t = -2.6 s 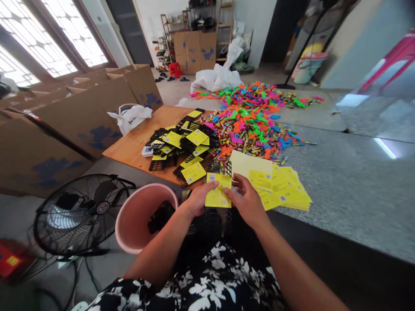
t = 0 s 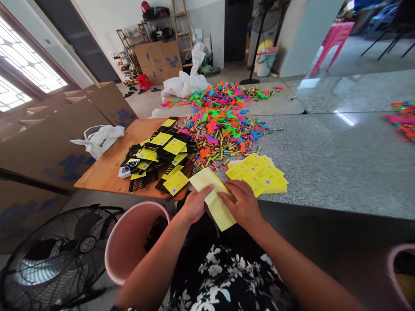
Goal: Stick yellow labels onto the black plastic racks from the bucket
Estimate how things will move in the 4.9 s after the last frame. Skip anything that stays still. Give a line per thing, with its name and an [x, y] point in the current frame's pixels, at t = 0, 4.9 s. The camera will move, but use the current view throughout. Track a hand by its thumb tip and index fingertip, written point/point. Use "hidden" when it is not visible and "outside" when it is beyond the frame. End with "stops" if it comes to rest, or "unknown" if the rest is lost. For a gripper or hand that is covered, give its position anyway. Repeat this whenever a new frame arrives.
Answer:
yellow label: [220, 187] [186, 188]
left hand: [215, 187]/[218, 184] [142, 205]/[160, 190]
right hand: [221, 194]/[221, 185] [206, 194]/[205, 192]

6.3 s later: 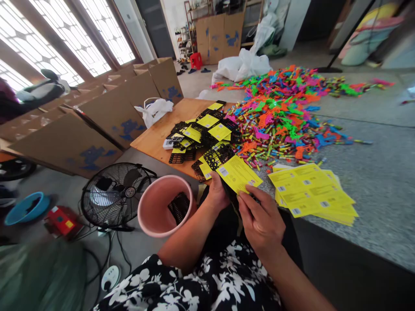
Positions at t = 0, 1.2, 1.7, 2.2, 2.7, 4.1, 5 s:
yellow label: [239, 175] [244, 199] [247, 196] [238, 179] hidden hidden hidden
black plastic rack: [228, 173] [237, 187] [241, 188] [234, 184] [225, 97] [222, 108] [222, 108]
black plastic rack: hidden hidden hidden [215, 180] [216, 185] [262, 192] [235, 198]
sheet of yellow labels: hidden hidden hidden [307, 187] [307, 187] [307, 188] [279, 221]
left hand: [208, 167]/[236, 162] [227, 174]/[249, 183] [235, 171]/[246, 180] [211, 161]/[217, 163] [210, 169]/[220, 171] [265, 177]/[270, 180] [241, 183]/[249, 185]
right hand: [241, 201]/[239, 193] [248, 184]/[249, 174] [258, 198]/[247, 190] [249, 197]/[245, 196] [254, 169]/[259, 164] [280, 195]/[279, 198] [273, 211]/[280, 186]

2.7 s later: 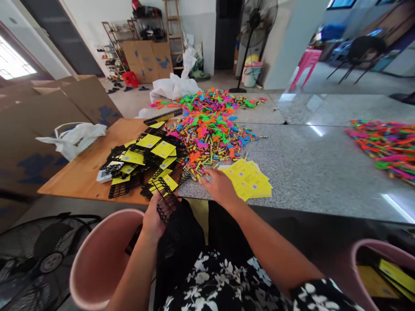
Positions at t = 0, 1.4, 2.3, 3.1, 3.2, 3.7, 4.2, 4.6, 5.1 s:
black plastic rack: [163, 117] [163, 127] stops
black plastic rack: [169, 206] [212, 195] [189, 212] [196, 213] [198, 213] [196, 216] [216, 206] [212, 210] [221, 210]
sheet of yellow labels: [243, 179] [240, 180] [221, 218] [218, 220] [221, 220] [227, 218] [234, 211] [229, 214] [231, 217]
left hand: [158, 192]/[170, 190] [211, 181]/[215, 183] [190, 195]/[199, 193] [196, 194]/[205, 192] [198, 194]/[207, 193] [197, 196]/[206, 195] [217, 200]/[218, 197] [210, 196]/[214, 198] [217, 202]/[224, 202]
right hand: [200, 178]/[203, 171] [226, 192]/[227, 194] [218, 210]/[220, 186] [229, 196]/[224, 199] [229, 198]/[223, 195] [231, 195]/[225, 201] [234, 192]/[231, 194] [240, 192]/[234, 192] [239, 199]/[240, 194]

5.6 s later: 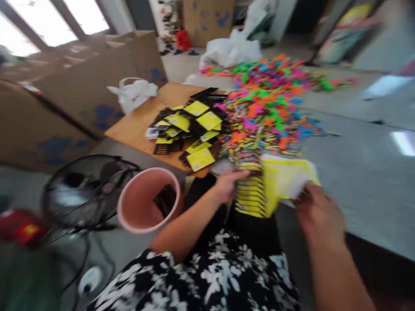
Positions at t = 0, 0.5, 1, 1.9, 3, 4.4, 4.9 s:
black plastic rack: [250, 188] [248, 168] [247, 177] [251, 178] [243, 182] [244, 174] [243, 177]
sheet of yellow labels: [258, 190] [269, 174] [269, 183] stops
yellow label: [292, 184] [349, 174] [277, 155] [275, 158] [251, 165] [244, 165] [248, 171]
left hand: [251, 174]/[259, 174] [254, 158]/[251, 153] [233, 149]/[252, 156] [247, 163]/[253, 161] [228, 154]/[254, 156] [226, 151]/[244, 152] [234, 157]/[242, 155]
right hand: [312, 181]/[315, 187] [363, 173]/[354, 180] [290, 177]/[287, 172] [279, 182]/[280, 174] [252, 186]/[251, 179] [260, 178]/[263, 170] [256, 172]/[255, 176]

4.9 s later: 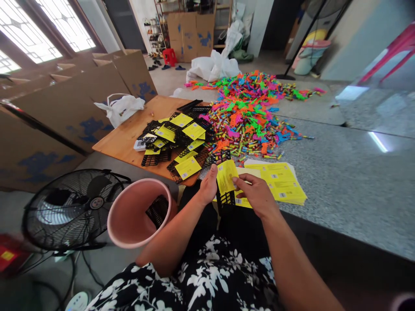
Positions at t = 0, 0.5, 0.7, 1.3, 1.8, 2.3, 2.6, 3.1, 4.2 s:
black plastic rack: [224, 182] [226, 183] [226, 184] [223, 190] [224, 192] [224, 193] [225, 191] [227, 188] [215, 165]
yellow label: [227, 176] [227, 179] [228, 179] [229, 178] [225, 178] [225, 179] [224, 181] [225, 181] [206, 154]
right hand: [232, 177]/[233, 180] [236, 183]/[235, 188] [236, 184]/[236, 189] [237, 178]/[238, 187] [231, 179]/[232, 187] [228, 179]/[231, 188] [228, 180]/[232, 190] [236, 180]/[245, 194] [246, 172]/[237, 186]

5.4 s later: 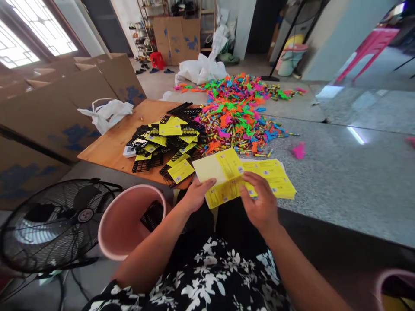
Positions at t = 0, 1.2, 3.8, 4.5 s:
sheet of yellow labels: [220, 177] [226, 188] [225, 175] [225, 175]
yellow label: [230, 162] [242, 175] hidden [197, 171]
black plastic rack: hidden hidden [149, 192] [189, 179]
left hand: [216, 180]/[219, 173] [220, 186]/[221, 179] [133, 192]/[157, 182] [169, 172]/[195, 158]
right hand: [244, 186]/[242, 177] [250, 177]/[248, 183] unknown

